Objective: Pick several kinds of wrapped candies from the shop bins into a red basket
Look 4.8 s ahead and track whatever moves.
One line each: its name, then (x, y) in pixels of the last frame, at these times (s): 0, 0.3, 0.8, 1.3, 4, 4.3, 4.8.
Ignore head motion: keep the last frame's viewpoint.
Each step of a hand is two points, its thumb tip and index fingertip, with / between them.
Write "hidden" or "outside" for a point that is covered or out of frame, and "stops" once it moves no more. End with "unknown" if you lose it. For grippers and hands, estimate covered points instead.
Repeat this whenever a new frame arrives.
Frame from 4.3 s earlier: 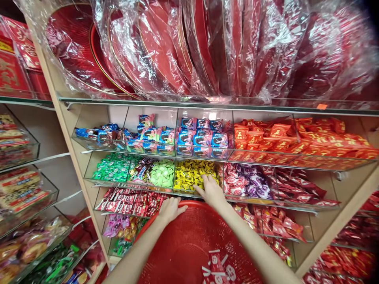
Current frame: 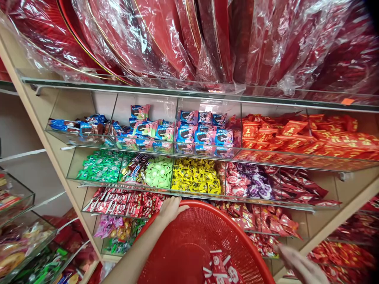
red plastic basket: (198, 252) (199, 253) (197, 259) (197, 257) (196, 243) stops
right hand: (278, 244)/(273, 239) (208, 181)/(209, 176) (198, 188)/(203, 175) (208, 179)/(203, 174) (185, 265)/(181, 261) (207, 194)/(203, 190) (205, 188)/(199, 180)

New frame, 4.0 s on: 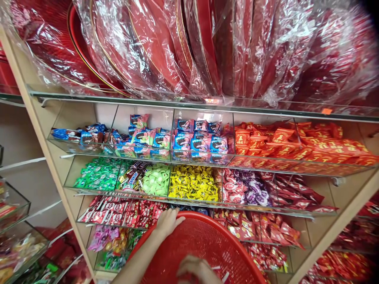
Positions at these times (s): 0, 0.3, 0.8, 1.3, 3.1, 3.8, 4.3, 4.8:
right hand: (182, 277)/(178, 273) (203, 201)/(200, 197) (202, 195)/(196, 187) (203, 193)/(198, 188) outside (191, 191)/(191, 181) (192, 191)/(190, 184) (192, 188)/(191, 184)

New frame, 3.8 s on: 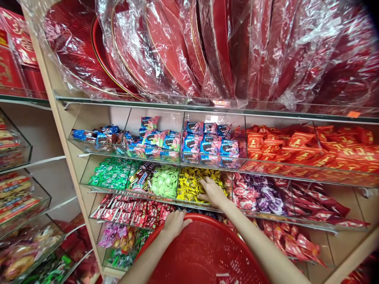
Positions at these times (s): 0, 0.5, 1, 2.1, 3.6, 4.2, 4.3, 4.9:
red plastic basket: (201, 256) (201, 257) (201, 259) (202, 279) outside (203, 282) (200, 272) (198, 250)
handful of yellow wrapped candies: hidden hidden (202, 190) (184, 248) outside hidden hidden hidden
right hand: (199, 194)/(199, 184) (201, 194)/(198, 186) (200, 190)/(199, 187) (182, 253)/(176, 243) outside (181, 267)/(175, 243) (188, 223)/(183, 208) (189, 190)/(184, 177)

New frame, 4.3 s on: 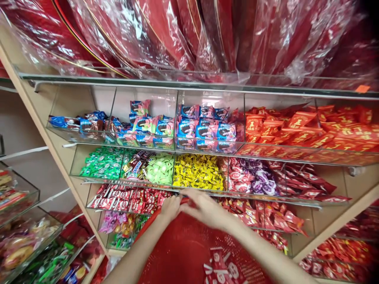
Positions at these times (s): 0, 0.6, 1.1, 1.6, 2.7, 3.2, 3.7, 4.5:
red plastic basket: (197, 249) (195, 231) (196, 231) (195, 232) (201, 265) (201, 264) (200, 254) (198, 245)
handful of yellow wrapped candies: hidden hidden (185, 171) (196, 168) (188, 283) outside outside hidden
right hand: (184, 209)/(179, 194) (185, 177)/(179, 165) (186, 171)/(182, 164) (196, 164)/(195, 159) outside outside outside (200, 176)/(209, 170)

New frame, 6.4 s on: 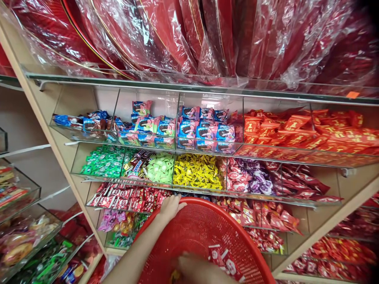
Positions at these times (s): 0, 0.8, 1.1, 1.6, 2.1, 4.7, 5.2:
red plastic basket: (199, 248) (196, 245) (196, 240) (195, 241) (195, 238) (203, 248) (203, 245)
right hand: outside/(170, 275) (183, 228)/(180, 225) (196, 173)/(200, 166) (193, 174)/(197, 171) (194, 175)/(195, 171) outside/(179, 278) (195, 171)/(202, 166)

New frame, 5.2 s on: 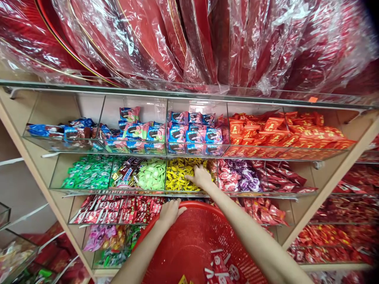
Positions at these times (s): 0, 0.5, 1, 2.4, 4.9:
red plastic basket: (199, 251) (197, 249) (197, 250) (203, 245) (194, 234)
left hand: (185, 207)/(180, 203) (184, 206)/(178, 202) (184, 206)/(178, 201) (188, 208)/(183, 204) (193, 214)/(186, 208)
right hand: (187, 175)/(194, 169) (188, 176)/(192, 172) (192, 168)/(194, 168) unknown

